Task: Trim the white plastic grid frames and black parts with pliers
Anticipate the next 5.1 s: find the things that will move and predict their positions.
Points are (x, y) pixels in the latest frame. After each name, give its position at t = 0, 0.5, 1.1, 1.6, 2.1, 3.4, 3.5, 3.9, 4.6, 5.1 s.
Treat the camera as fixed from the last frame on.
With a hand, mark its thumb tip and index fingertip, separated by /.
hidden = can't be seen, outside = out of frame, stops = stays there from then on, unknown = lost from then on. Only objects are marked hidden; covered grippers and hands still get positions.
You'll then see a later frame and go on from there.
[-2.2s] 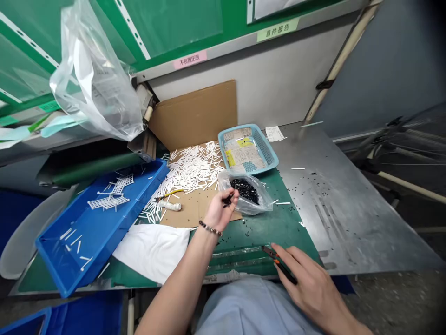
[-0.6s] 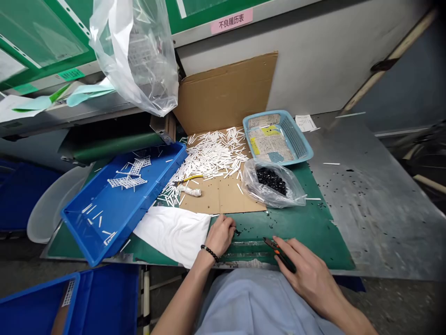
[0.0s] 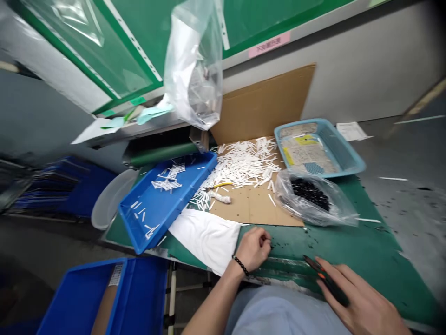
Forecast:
black and orange pliers: (325, 279) (299, 271) (297, 271) (297, 273) (296, 271) (306, 274) (307, 275) (307, 273) (306, 272) (370, 272)
small black plastic part: hidden (273, 245) (276, 253) (275, 255) (276, 257) (262, 246) hidden hidden hidden hidden
left hand: (268, 242)/(272, 242) (275, 248)/(273, 249) (280, 256)/(275, 259) (277, 256)/(274, 259) (279, 258)/(275, 261) (261, 251)/(258, 246) (261, 243)/(259, 242) (264, 238)/(266, 239) (274, 247)/(274, 245) (294, 266)/(297, 263)
right hand: (322, 284)/(312, 260) (303, 272)/(291, 249) (307, 275)/(292, 253) (304, 276)/(291, 254) (308, 275)/(292, 255) (308, 277)/(298, 256) (308, 276)/(298, 255) (309, 275)/(299, 255) (309, 273)/(300, 252) (366, 281)/(364, 264)

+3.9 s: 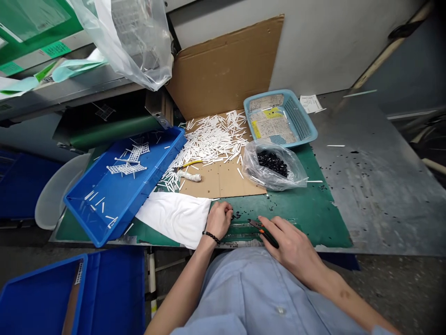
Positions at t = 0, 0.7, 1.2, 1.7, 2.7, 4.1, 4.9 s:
black and orange pliers: (265, 234) (265, 233) (311, 223) (309, 225) (280, 233) (271, 238) (270, 240)
small black plastic part: hidden hidden hidden hidden (248, 218) (254, 225) (251, 227)
left hand: (231, 211)/(233, 212) (238, 216)/(239, 215) (256, 230)/(259, 227) (257, 231)/(257, 234) (249, 216)/(251, 215) (255, 226)/(255, 222) (251, 226)/(251, 224)
right hand: (266, 235)/(259, 220) (266, 233)/(260, 217) (308, 231)/(308, 218) (309, 229)/(308, 217) (283, 235)/(274, 219) (276, 241)/(266, 222) (273, 243)/(264, 226)

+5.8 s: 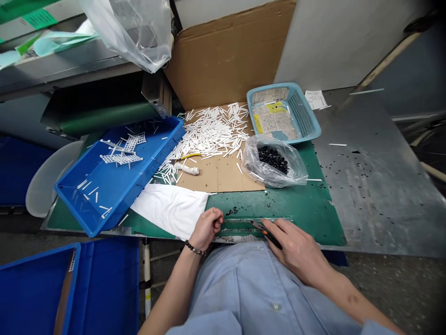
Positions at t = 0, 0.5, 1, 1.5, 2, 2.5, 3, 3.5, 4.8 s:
black and orange pliers: (268, 234) (270, 234) (261, 232) (260, 233) (258, 234) (260, 234) (265, 234) (265, 233) (260, 232)
small black plastic part: hidden hidden (242, 220) (244, 224) (243, 225) (243, 224) (224, 220) hidden hidden
left hand: (222, 214)/(222, 217) (227, 212)/(229, 215) (243, 217)/(240, 224) (246, 221)/(240, 230) (245, 223)/(239, 230) (245, 222)/(239, 229) (224, 220)/(225, 219) (228, 212)/(228, 212) (244, 222)/(242, 220)
right hand: (272, 238)/(263, 223) (272, 237)/(264, 222) (266, 233)/(256, 216) (269, 233)/(257, 220) (270, 237)/(258, 226) (268, 235)/(257, 221) (268, 236)/(259, 221) (269, 235)/(260, 220) (266, 233)/(256, 220)

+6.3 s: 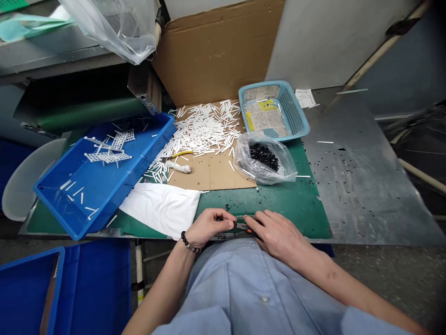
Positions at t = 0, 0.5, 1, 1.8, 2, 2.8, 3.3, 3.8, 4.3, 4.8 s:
left hand: (236, 224)/(235, 221) (221, 213)/(221, 214) (225, 207)/(227, 209) (235, 219)/(231, 223) (235, 220)/(232, 224) (234, 220)/(231, 225) (236, 221)/(232, 226) (235, 221)/(232, 225) (231, 218)/(227, 222) (223, 208)/(222, 215)

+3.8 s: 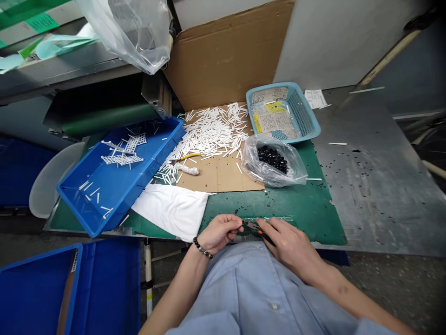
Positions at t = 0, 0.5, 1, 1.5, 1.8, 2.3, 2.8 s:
left hand: (244, 223)/(240, 227) (239, 221)/(236, 224) (231, 210)/(230, 217) (237, 213)/(236, 217) (245, 217)/(240, 221) (246, 221)/(242, 226) (247, 223)/(241, 229)

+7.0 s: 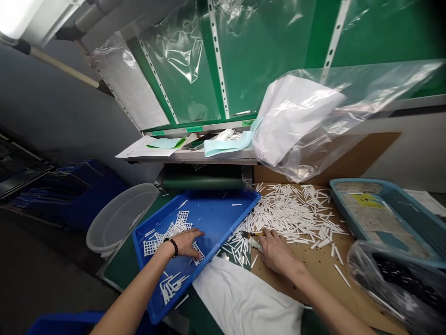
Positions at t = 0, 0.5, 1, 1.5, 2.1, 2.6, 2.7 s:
yellow cutters with cloth-wrapped handle: (256, 239) (288, 254) outside outside outside (282, 325) (276, 328)
white plastic grid frame: (197, 251) (198, 258) (183, 256) (235, 305) (230, 317) (234, 322) (230, 329)
left hand: (200, 259)/(205, 233) (198, 265)/(204, 249) (185, 248)/(193, 237) (234, 301)/(235, 291) (240, 324)/(232, 287) (243, 332)/(231, 298) (239, 334)/(230, 300)
right hand: (267, 253)/(259, 235) (278, 262)/(273, 254) (283, 331)/(283, 324) outside outside/(291, 325) outside/(269, 331) outside/(261, 325)

